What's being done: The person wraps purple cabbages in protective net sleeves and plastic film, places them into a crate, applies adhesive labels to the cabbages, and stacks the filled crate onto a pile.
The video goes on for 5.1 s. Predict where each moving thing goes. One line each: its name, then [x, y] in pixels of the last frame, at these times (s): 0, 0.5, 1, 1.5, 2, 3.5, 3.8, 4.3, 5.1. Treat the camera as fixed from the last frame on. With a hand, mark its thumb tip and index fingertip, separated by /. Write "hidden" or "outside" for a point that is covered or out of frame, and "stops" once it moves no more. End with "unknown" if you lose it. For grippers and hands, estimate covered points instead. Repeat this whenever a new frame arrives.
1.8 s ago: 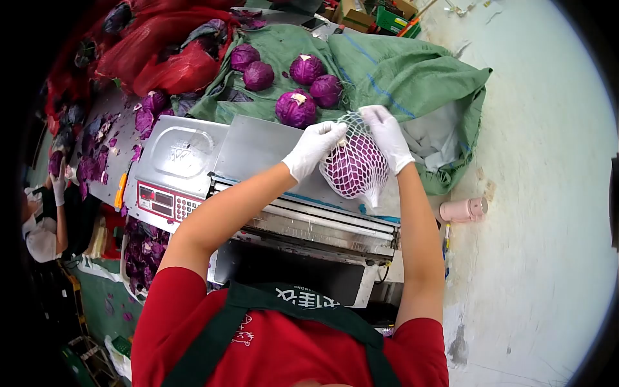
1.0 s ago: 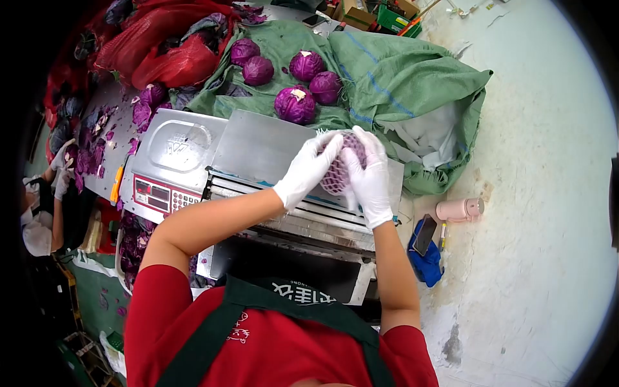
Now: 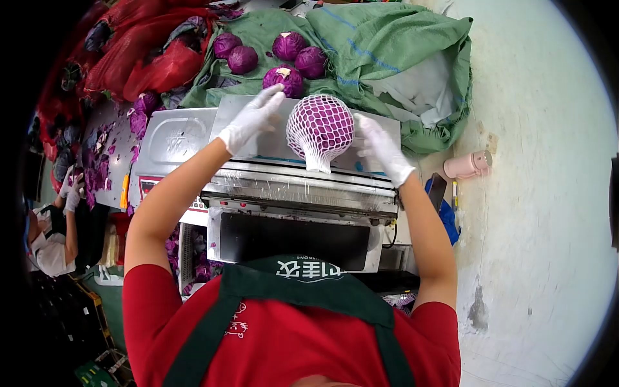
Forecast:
purple cabbage in white net sleeve: [320, 127] [320, 127] [320, 127] [320, 127] [309, 237] [297, 282] [270, 324] [354, 343] [368, 305]
clear plastic film: [300, 186] [300, 186] [304, 190] [313, 133] [288, 236] [297, 282] [278, 324] [355, 345] [370, 307]
left hand: [284, 98]/[285, 95] [227, 158]/[239, 135] [235, 178]/[234, 185] [302, 139]/[307, 92] [278, 204]/[321, 214] [283, 270]/[291, 266] [285, 273]/[293, 268] [380, 310]/[384, 302] [371, 320]/[391, 304]
right hand: [364, 119]/[354, 118] [385, 174]/[380, 148] [383, 192]/[383, 196] [338, 133]/[337, 101] [339, 250]/[325, 225] [321, 273]/[310, 270] [284, 304]/[273, 295] [380, 347]/[377, 337] [378, 316]/[371, 310]

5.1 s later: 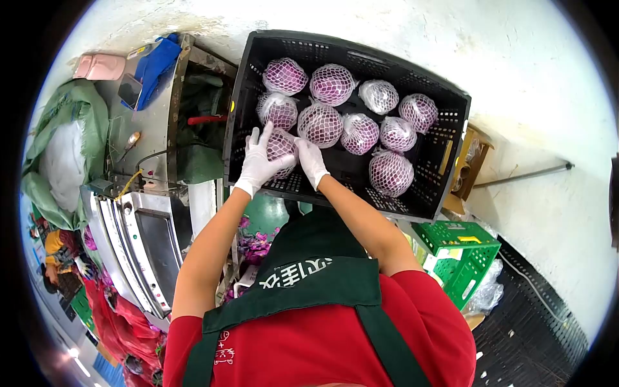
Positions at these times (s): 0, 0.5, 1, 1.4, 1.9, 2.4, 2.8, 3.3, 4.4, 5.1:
strip of green and white labels: hidden [406, 289] [406, 265] [406, 306] [311, 364] [232, 240] [238, 254] [220, 218] [206, 262] [226, 257]
green and white label: hidden hidden hidden hidden [329, 292] [329, 115] [277, 75] stops
green and white label: hidden hidden hidden hidden hidden hidden hidden [259, 186] [276, 106] [276, 106]
green and white label: hidden hidden hidden hidden hidden hidden hidden hidden [257, 215] [263, 162]
left hand: [289, 160]/[268, 123] [300, 197]/[295, 170] [310, 246]/[316, 236] [325, 279]/[334, 256] [319, 290]/[315, 286] [240, 232]/[246, 227] [241, 250]/[240, 245] [254, 204]/[256, 197] [226, 220]/[227, 205] [255, 236]/[234, 205]
right hand: [298, 138]/[295, 141] [359, 213]/[356, 204] [420, 256]/[418, 252] [405, 272]/[408, 266] [347, 318]/[351, 293] [332, 103]/[343, 101] [278, 70]/[292, 56] [243, 185]/[251, 177] [243, 209]/[252, 204] [259, 203]/[266, 199]

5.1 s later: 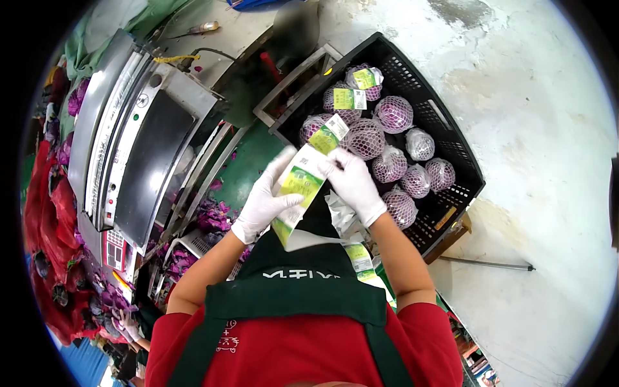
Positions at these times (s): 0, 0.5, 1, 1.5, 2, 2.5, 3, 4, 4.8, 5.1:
strip of green and white labels: [298, 192] [335, 193] [347, 194] [359, 189] [262, 159] [335, 186] [349, 207] [394, 201] [405, 216] [398, 232]
green and white label: [304, 176] [365, 146] stops
green and white label: hidden [342, 179] [350, 188] [362, 187] [399, 115] stops
green and white label: hidden hidden hidden hidden hidden [332, 180] [391, 169] stops
green and white label: hidden hidden hidden hidden hidden hidden [353, 193] [425, 147] stops
green and white label: hidden hidden hidden hidden hidden hidden hidden [397, 187] [404, 211] [445, 181]
left hand: [303, 192]/[293, 152] [341, 200]/[340, 195] [356, 172]/[354, 156] [363, 166]/[359, 149] [266, 156]/[268, 155] [343, 166]/[341, 159] [351, 214]/[352, 194] [394, 203]/[394, 181] [414, 199]/[410, 200] [404, 233]/[402, 227]
right hand: [318, 165]/[322, 166] [377, 136]/[381, 138] [361, 169]/[366, 173] [378, 162]/[366, 182] [399, 120]/[415, 119] [353, 174]/[353, 176] [395, 170]/[408, 168] [432, 146]/[449, 148] [424, 206]/[417, 208] [456, 182]/[455, 183]

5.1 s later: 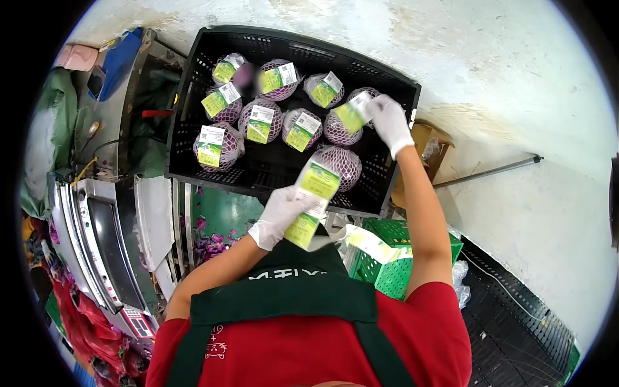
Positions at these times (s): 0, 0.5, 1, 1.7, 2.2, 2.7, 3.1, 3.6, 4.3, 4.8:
strip of green and white labels: [311, 201] [287, 203] [329, 202] [297, 200] [299, 235] [295, 222] [292, 210] [293, 238] [357, 256] [353, 259]
green and white label: [354, 112] [368, 103] stops
green and white label: [320, 178] [299, 164] [328, 147] [342, 127] stops
green and white label: hidden hidden hidden [296, 176] [324, 174] [345, 173] stops
left hand: [316, 200]/[316, 192] [290, 189]/[286, 156] [325, 213]/[325, 203] [287, 206]/[289, 177] [304, 208]/[301, 216] [299, 220]/[299, 218] [292, 219]/[295, 215] [316, 255]/[321, 244] [382, 257]/[374, 257] [307, 195]/[312, 181]
right hand: [365, 105]/[370, 107] [307, 151]/[308, 155] [338, 128]/[337, 128] [305, 156]/[306, 159] [336, 157]/[334, 167] [348, 164]/[360, 160] [338, 181]/[350, 160] [322, 271]/[312, 260] [359, 304]/[362, 295] [399, 269]/[405, 261]

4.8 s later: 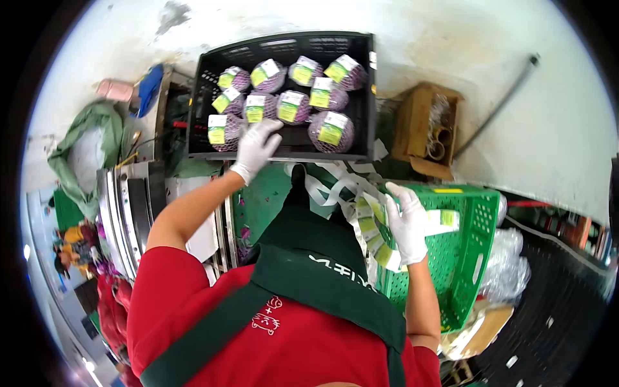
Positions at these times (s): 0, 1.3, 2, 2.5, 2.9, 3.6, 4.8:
purple cabbage in white net sleeve: [225, 133] [225, 133] [225, 133] [225, 133] [225, 133] [225, 133] [133, 189]
black plastic crate: [282, 100] [282, 100] [282, 100] [282, 100] [282, 100] [281, 101] [221, 197]
green and white label: [227, 78] [227, 78] [227, 78] [227, 78] [227, 78] [227, 78] [183, 93]
green and white label: [225, 100] [225, 100] [225, 100] [225, 100] [225, 100] [225, 100] [158, 128]
green and white label: [217, 130] [217, 130] [217, 130] [217, 130] [217, 130] [217, 130] [116, 198]
green and white label: [254, 109] [254, 109] [254, 109] [254, 109] [254, 109] [254, 109] [161, 182]
green and white label: [264, 72] [264, 72] [264, 72] [264, 72] [264, 72] [264, 72] [203, 132]
green and white label: [289, 106] [289, 106] [289, 106] [289, 106] [289, 106] [289, 106] [202, 197]
green and white label: [304, 71] [304, 71] [304, 71] [304, 71] [304, 71] [304, 71] [252, 162]
green and white label: [340, 68] [340, 68] [334, 70] [340, 70] [340, 70] [340, 70] [315, 197]
green and white label: [321, 93] [321, 93] [321, 93] [321, 93] [321, 93] [321, 93] [253, 208]
green and white label: [332, 129] [332, 129] [332, 129] [332, 129] [332, 129] [332, 129] [218, 230]
left hand: [279, 138]/[279, 124] [274, 80]/[280, 64] [297, 73]/[303, 58] [223, 142]/[235, 122] [237, 102]/[218, 102] [209, 79]/[203, 67] [137, 101]/[141, 110]
right hand: [388, 199]/[391, 187] [307, 93]/[311, 77] [330, 65]/[335, 52] [367, 101]/[381, 93] [366, 101]/[377, 94] [367, 103]/[376, 96] [250, 316]/[250, 304]

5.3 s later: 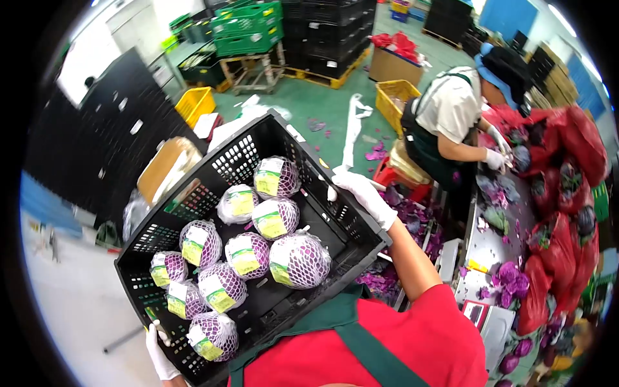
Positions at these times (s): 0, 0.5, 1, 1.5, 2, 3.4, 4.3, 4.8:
purple cabbage in white net sleeve: [213, 336] [214, 227] [213, 152] [247, 99] [282, 65] [317, 10] [369, 10] hidden
black plastic crate: [247, 250] [277, 179] [271, 119] [294, 78] [321, 49] [342, 9] [360, 13] [363, 17]
green and white label: [160, 272] [203, 159] [218, 104] [252, 64] [284, 39] hidden hidden hidden
green and white label: [177, 300] [205, 188] [214, 125] [247, 80] [280, 51] hidden hidden hidden
green and white label: [203, 343] [201, 227] [204, 146] [241, 92] [279, 59] hidden hidden hidden
green and white label: [217, 294] [240, 196] [240, 129] [271, 83] [304, 52] hidden hidden hidden
green and white label: [193, 246] [246, 154] [252, 102] [282, 64] [311, 39] hidden hidden hidden
green and white label: [243, 255] [286, 185] [282, 132] [305, 91] [331, 60] hidden hidden hidden
green and white label: [241, 203] [308, 141] [297, 104] [314, 74] [337, 48] hidden hidden hidden
green and white label: [268, 177] [343, 137] [329, 101] [348, 74] [364, 48] hidden hidden hidden
green and white label: [269, 221] [326, 171] [316, 128] [333, 92] [354, 61] hidden hidden hidden
green and white label: [280, 265] [315, 211] [301, 159] [319, 114] [346, 78] hidden hidden hidden
left hand: [151, 323]/[159, 323] [175, 198]/[178, 201] [189, 131]/[191, 134] [225, 81]/[225, 85] [263, 49]/[262, 52] outside [307, 4]/[314, 6] [302, 35]/[301, 37]
right hand: [334, 177]/[332, 192] [396, 159]/[384, 158] [370, 108]/[363, 109] [380, 78]/[374, 80] [393, 47]/[388, 49] outside outside [392, 1]/outside

